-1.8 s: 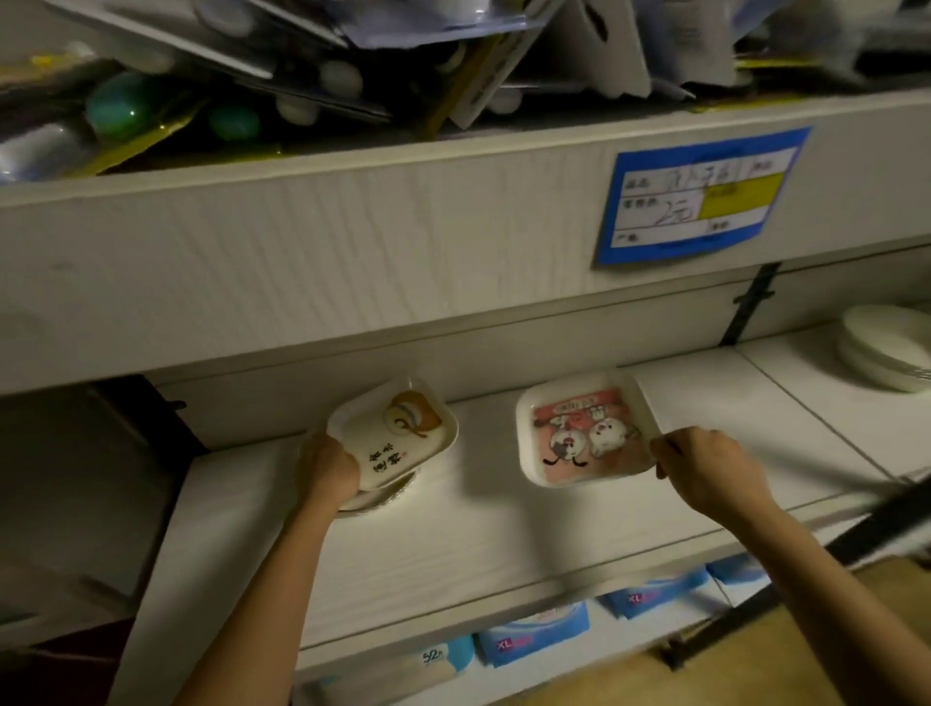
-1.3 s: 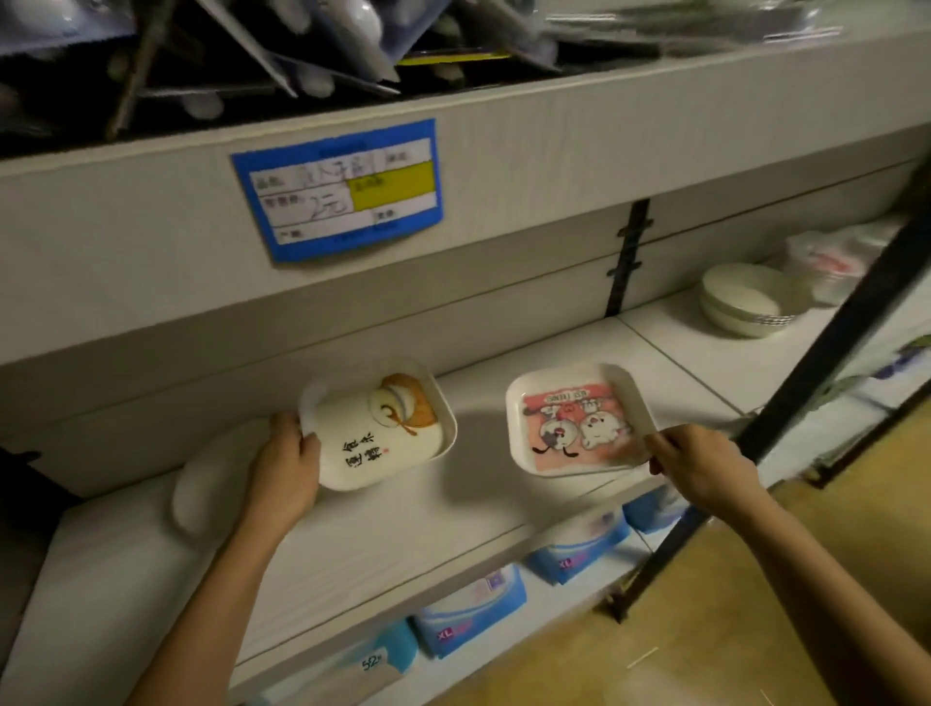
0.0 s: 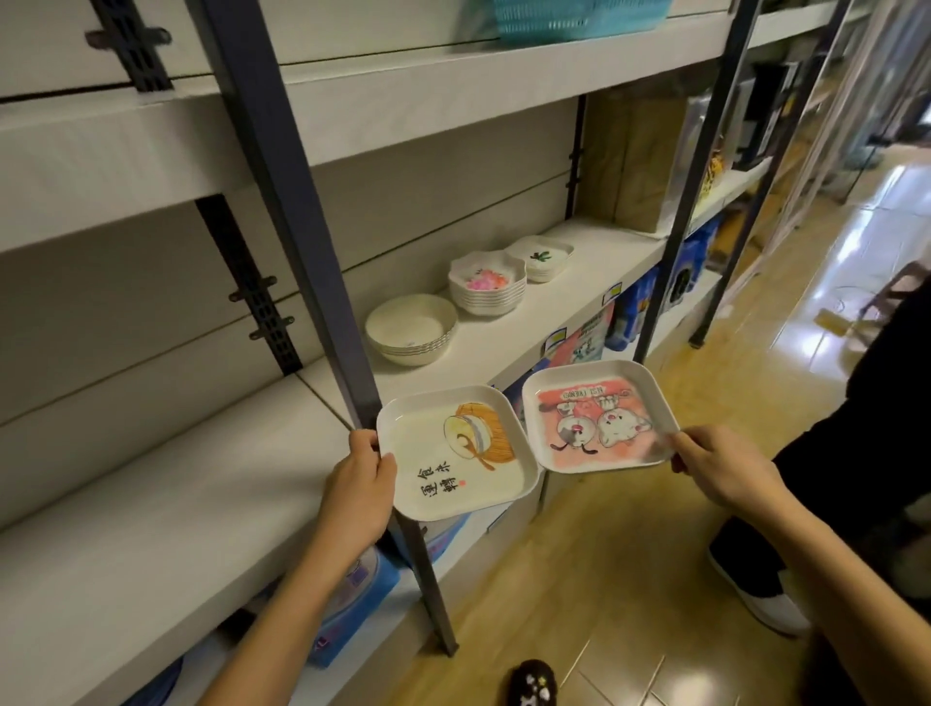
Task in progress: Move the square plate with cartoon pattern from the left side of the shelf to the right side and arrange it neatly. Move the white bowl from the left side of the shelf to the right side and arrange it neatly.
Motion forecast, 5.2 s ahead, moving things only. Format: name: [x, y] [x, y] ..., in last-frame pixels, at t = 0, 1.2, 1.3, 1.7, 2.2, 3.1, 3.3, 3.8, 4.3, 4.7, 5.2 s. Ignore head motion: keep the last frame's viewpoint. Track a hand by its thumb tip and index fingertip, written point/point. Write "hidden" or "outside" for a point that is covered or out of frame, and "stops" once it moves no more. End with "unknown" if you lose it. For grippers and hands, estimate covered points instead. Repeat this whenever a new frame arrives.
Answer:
square plate with pink cartoon pattern: [598, 418] [585, 248] [584, 244] [562, 234] [544, 245] hidden hidden hidden hidden hidden hidden
square plate with orange drawing and calligraphy: [457, 451] [481, 301] [484, 293] [492, 279] [503, 272] [530, 257] [537, 251] [535, 247] [535, 247] hidden hidden
left hand: [388, 443]/[388, 437] [458, 283]/[452, 284] [466, 275]/[460, 276] [490, 261]/[476, 264] [505, 255]/[490, 260] [529, 236]/[516, 245] [534, 227]/[523, 242] [516, 248]/[510, 263] [474, 331]/[455, 341] [402, 486]/[376, 497] outside
right hand: [663, 431]/[663, 471] [621, 243]/[620, 260] [618, 235]/[622, 254] [590, 226]/[598, 238] [566, 234]/[577, 246] [602, 210]/[610, 228] [599, 211]/[607, 226] [563, 227]/[557, 236] [507, 279]/[500, 291] [446, 383]/[438, 394] [285, 518]/[276, 528]

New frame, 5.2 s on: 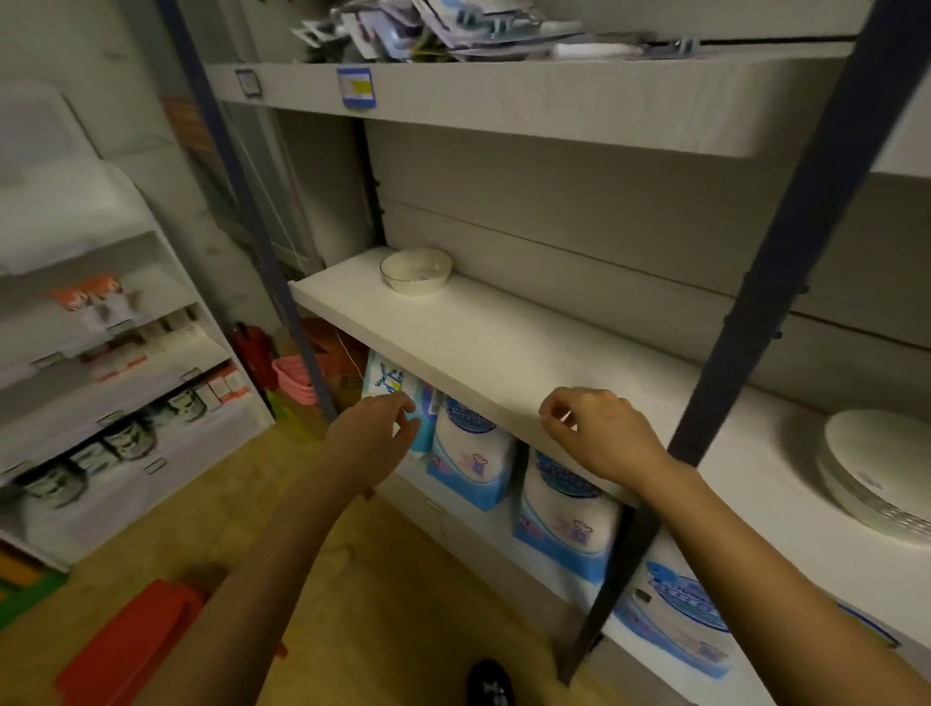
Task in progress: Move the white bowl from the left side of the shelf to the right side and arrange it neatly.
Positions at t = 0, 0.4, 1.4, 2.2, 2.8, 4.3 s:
white bowl with dark rim: [416, 266] [416, 266] [416, 266] [415, 267] [439, 297] outside
white bowl with dark rim: hidden hidden [414, 303] [414, 303] [431, 297] [617, 548]
left hand: [418, 412]/[414, 399] [368, 326]/[366, 331] [338, 255]/[342, 257] [352, 268]/[345, 278] [383, 282]/[372, 283] [530, 457]/[500, 465]
right hand: [542, 408]/[538, 409] [462, 324]/[464, 330] [417, 263]/[433, 282] [431, 263]/[432, 279] [462, 320]/[440, 326] outside

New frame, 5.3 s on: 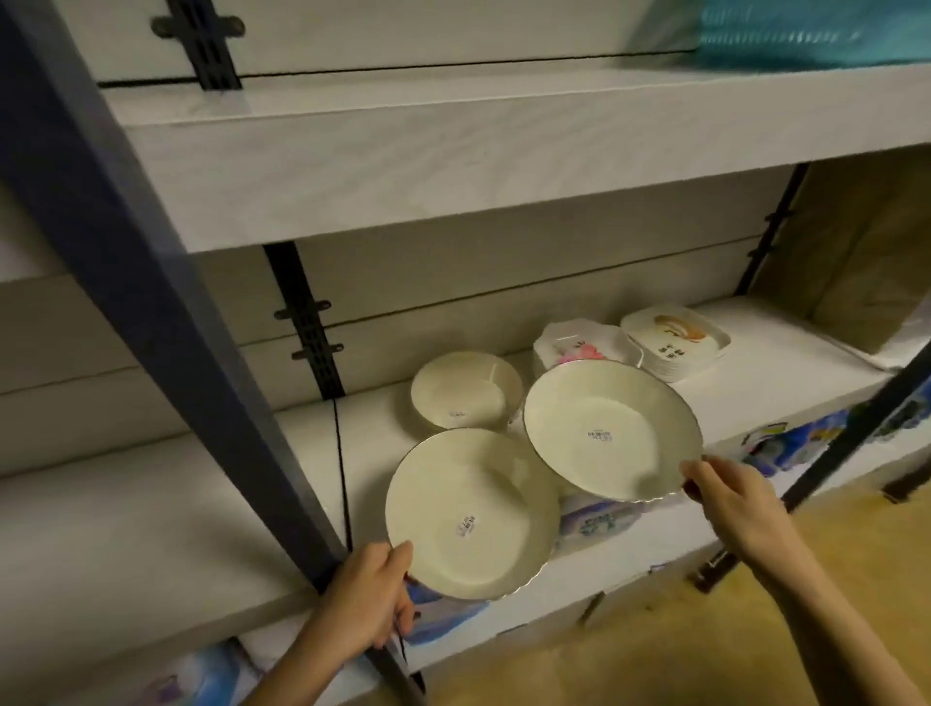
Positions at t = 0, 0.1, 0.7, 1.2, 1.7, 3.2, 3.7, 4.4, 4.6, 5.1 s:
white bowl with dark rim: [611, 431] [589, 403] [478, 380] [490, 378] [490, 378] hidden hidden hidden hidden hidden
white bowl with dark rim: [471, 512] [464, 507] [419, 521] [437, 448] [457, 379] [458, 408] [457, 418] stops
stack of white bowls: [465, 393] [465, 393] [465, 393] [465, 393] [465, 393] [461, 428] stops
left hand: [409, 540]/[414, 584] [409, 541]/[415, 587] [383, 577]/[410, 613] [415, 498]/[443, 524] [436, 414]/[456, 430] [425, 448]/[415, 437] [433, 424]/[408, 389] [579, 374]/[551, 382] [588, 382]/[569, 393] [581, 385]/[587, 386]
right hand: [679, 459]/[668, 491] [649, 426]/[646, 460] [517, 382]/[518, 400] [560, 405]/[561, 420] [608, 412]/[602, 428] [503, 425]/[504, 386] [536, 426]/[539, 399] [657, 349]/[651, 352] [629, 338]/[623, 345] [624, 362]/[617, 346]

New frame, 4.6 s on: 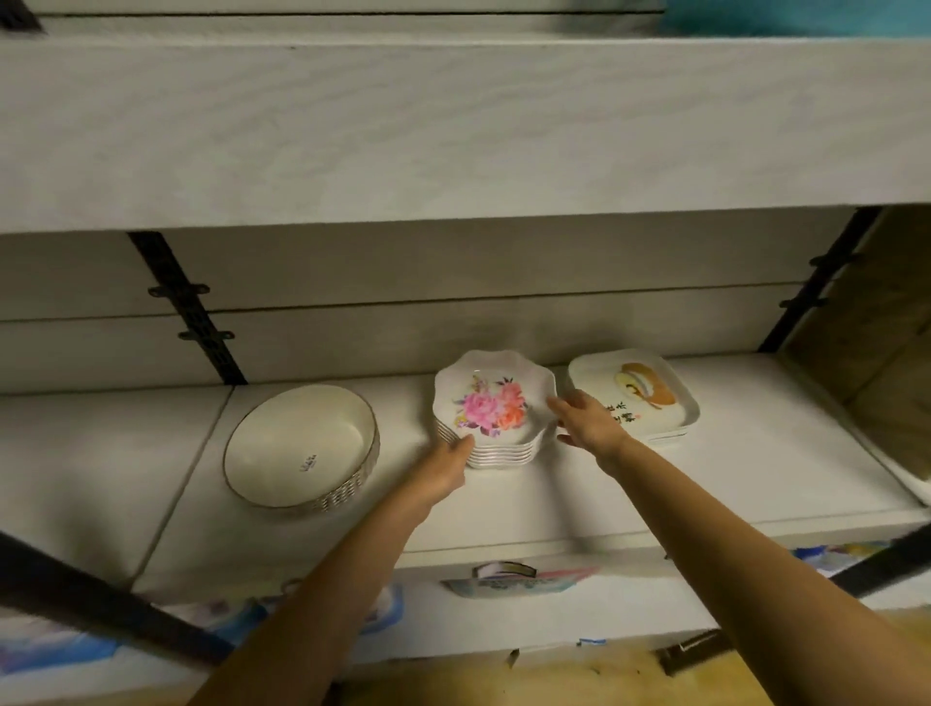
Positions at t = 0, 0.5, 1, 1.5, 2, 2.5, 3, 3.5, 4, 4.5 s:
square plate with orange drawing and calligraphy: [636, 393] [636, 393] [636, 393] [636, 393] [636, 393] [635, 392] [612, 405] [528, 435] [501, 443] [484, 463]
stack of scalloped floral plates: [495, 406] [503, 410] [655, 366] [780, 402] [791, 411] stops
stack of square plates: [636, 400] [636, 400] [636, 400] [636, 400] [636, 400] [641, 399] [617, 412] [529, 443] [501, 451] [484, 471]
left hand: [473, 437]/[464, 441] [465, 439]/[475, 441] [624, 385]/[624, 396] [765, 426]/[748, 430] [777, 420]/[778, 437] [616, 407]/[588, 410] [575, 435]/[570, 417] [474, 449]/[448, 441] [458, 477]/[454, 460] [426, 473]/[438, 441]
right hand: [544, 393]/[550, 396] [532, 421]/[542, 397] [709, 396]/[715, 368] [849, 427]/[847, 407] [851, 412]/[861, 394] [705, 385]/[690, 378] [682, 412]/[671, 397] [555, 465]/[587, 454] [552, 443]/[568, 429] [535, 486]/[555, 482]

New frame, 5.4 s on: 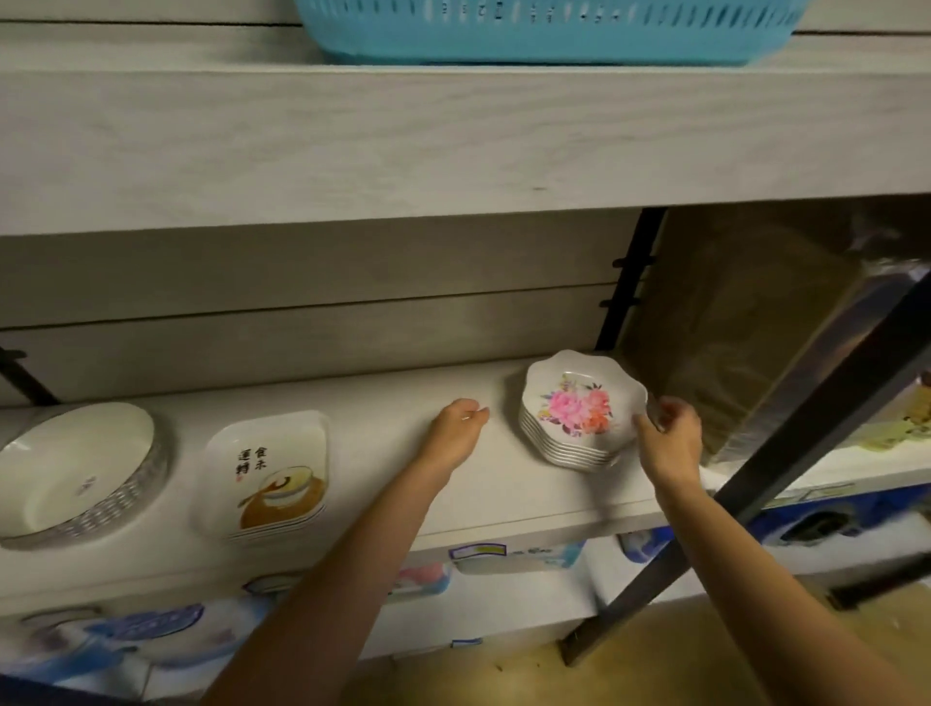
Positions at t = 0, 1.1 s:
stack of scalloped floral plates: [582, 408] [482, 433]
left hand: [491, 412]/[488, 415] [437, 452]/[443, 438]
right hand: [635, 412]/[657, 399] [530, 432]/[526, 412]

